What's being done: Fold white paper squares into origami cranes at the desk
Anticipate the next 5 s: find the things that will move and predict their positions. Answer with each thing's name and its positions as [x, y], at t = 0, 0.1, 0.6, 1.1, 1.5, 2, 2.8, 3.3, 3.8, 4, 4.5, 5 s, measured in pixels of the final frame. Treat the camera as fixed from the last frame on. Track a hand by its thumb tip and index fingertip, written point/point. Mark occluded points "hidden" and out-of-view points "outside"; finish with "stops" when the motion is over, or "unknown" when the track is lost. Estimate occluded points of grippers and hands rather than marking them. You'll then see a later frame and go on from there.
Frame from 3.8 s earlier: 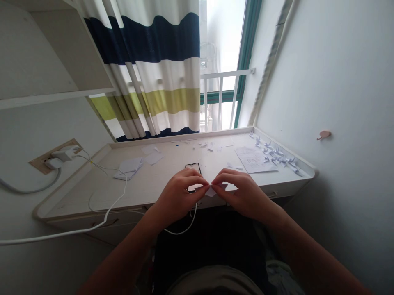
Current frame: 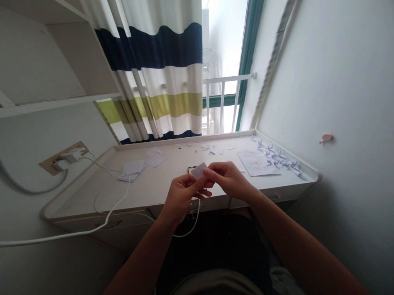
small folded white paper square: [199, 171] [199, 170] [204, 179] [205, 184] [207, 184] [211, 180] [201, 153] [193, 154] [185, 157] [186, 160] [187, 163] [187, 164]
left hand: [208, 177]/[206, 182] [207, 176]/[205, 181] [204, 175]/[204, 174] [206, 178]/[206, 180] [209, 180]/[205, 181] [215, 183]/[214, 188] [202, 151]/[202, 157] [192, 149]/[193, 154] [186, 153]/[185, 159] [186, 156]/[186, 161] [185, 163]/[186, 164] [186, 164]/[188, 164]
right hand: [202, 168]/[206, 180] [200, 172]/[204, 179] [204, 177]/[206, 186] [205, 176]/[208, 182] [204, 174]/[206, 180] [208, 167]/[212, 176] [199, 146]/[200, 152] [196, 150]/[194, 152] [190, 159]/[186, 159] [190, 161]/[186, 160] [190, 161]/[189, 163] [190, 161]/[190, 164]

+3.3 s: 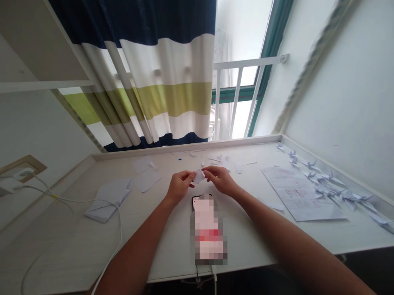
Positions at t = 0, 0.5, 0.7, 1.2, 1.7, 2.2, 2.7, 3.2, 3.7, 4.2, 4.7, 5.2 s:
small folded white paper square: [199, 176] [188, 180] [188, 184] [190, 187] stops
left hand: [198, 170]/[199, 176] [188, 176]/[187, 181] [189, 180]/[188, 184] [188, 187]/[188, 187] [189, 187]/[191, 188] [188, 188]/[191, 188] [189, 190]/[192, 193] [189, 196]/[190, 194] [190, 194]/[193, 193] [190, 195]/[191, 195] [188, 197]/[194, 196] [186, 197]/[195, 194]
right hand: [203, 170]/[201, 171] [194, 183]/[188, 182] [195, 185]/[189, 184] [195, 186]/[192, 187] [194, 185]/[194, 188] stops

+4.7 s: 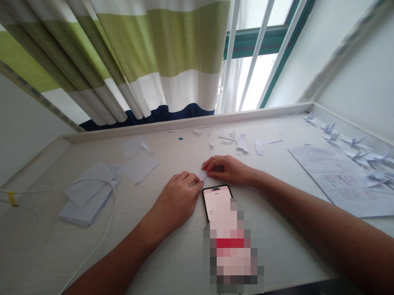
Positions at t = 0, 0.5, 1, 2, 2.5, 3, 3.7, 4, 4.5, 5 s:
left hand: [197, 190]/[203, 186] [194, 190]/[205, 184] [193, 190]/[205, 184] [196, 190]/[205, 185] [197, 189]/[206, 182] [197, 191]/[206, 182] [200, 190]/[206, 183] [196, 184]/[205, 176] [193, 182]/[203, 177] [194, 184]/[206, 180]

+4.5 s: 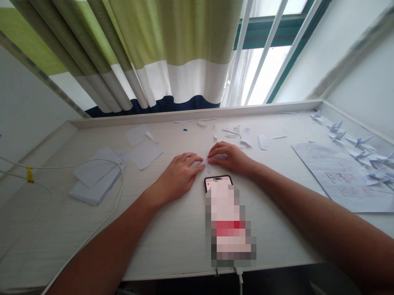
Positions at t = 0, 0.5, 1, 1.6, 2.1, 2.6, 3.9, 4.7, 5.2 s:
left hand: [196, 171]/[206, 167] [196, 173]/[208, 170] [200, 173]/[210, 170] [199, 174]/[211, 171] [200, 176]/[213, 171] [200, 176]/[214, 172] [201, 175]/[212, 169] stops

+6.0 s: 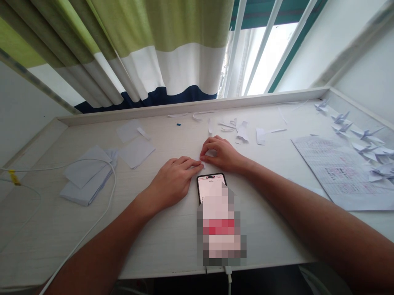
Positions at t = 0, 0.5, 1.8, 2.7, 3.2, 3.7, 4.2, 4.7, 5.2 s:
small folded white paper square: [201, 163] [200, 163] [200, 162] [201, 161] [202, 158] [200, 160] [196, 157] stops
left hand: [192, 173]/[204, 167] [192, 174]/[205, 167] [192, 174]/[205, 167] [194, 174]/[206, 167] [193, 175]/[207, 167] [193, 175]/[207, 167] [195, 172]/[204, 160] [194, 161]/[196, 152] [194, 161]/[193, 150]
right hand: [201, 156]/[202, 158] [201, 156]/[202, 158] [202, 156]/[202, 158] [202, 156]/[202, 157] [206, 148]/[204, 148] [202, 154]/[203, 151] [201, 155]/[200, 154] [200, 150]/[201, 146] [198, 159]/[199, 145]

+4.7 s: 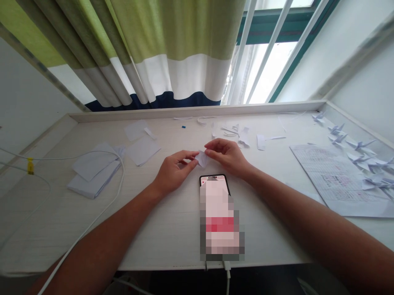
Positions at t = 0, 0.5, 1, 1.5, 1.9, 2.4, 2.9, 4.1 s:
left hand: [198, 161]/[200, 153] [199, 160]/[198, 151] [203, 161]/[196, 152] [204, 161]/[196, 151] [205, 161]/[196, 151] [204, 162]/[197, 152] [202, 159]/[196, 152] [207, 166]/[197, 150]
right hand: [205, 151]/[205, 148] [203, 159]/[204, 147] [201, 161]/[202, 149] [203, 157]/[203, 148] [203, 157]/[203, 149] [201, 157]/[203, 149] [201, 160]/[201, 152] [200, 160]/[201, 160]

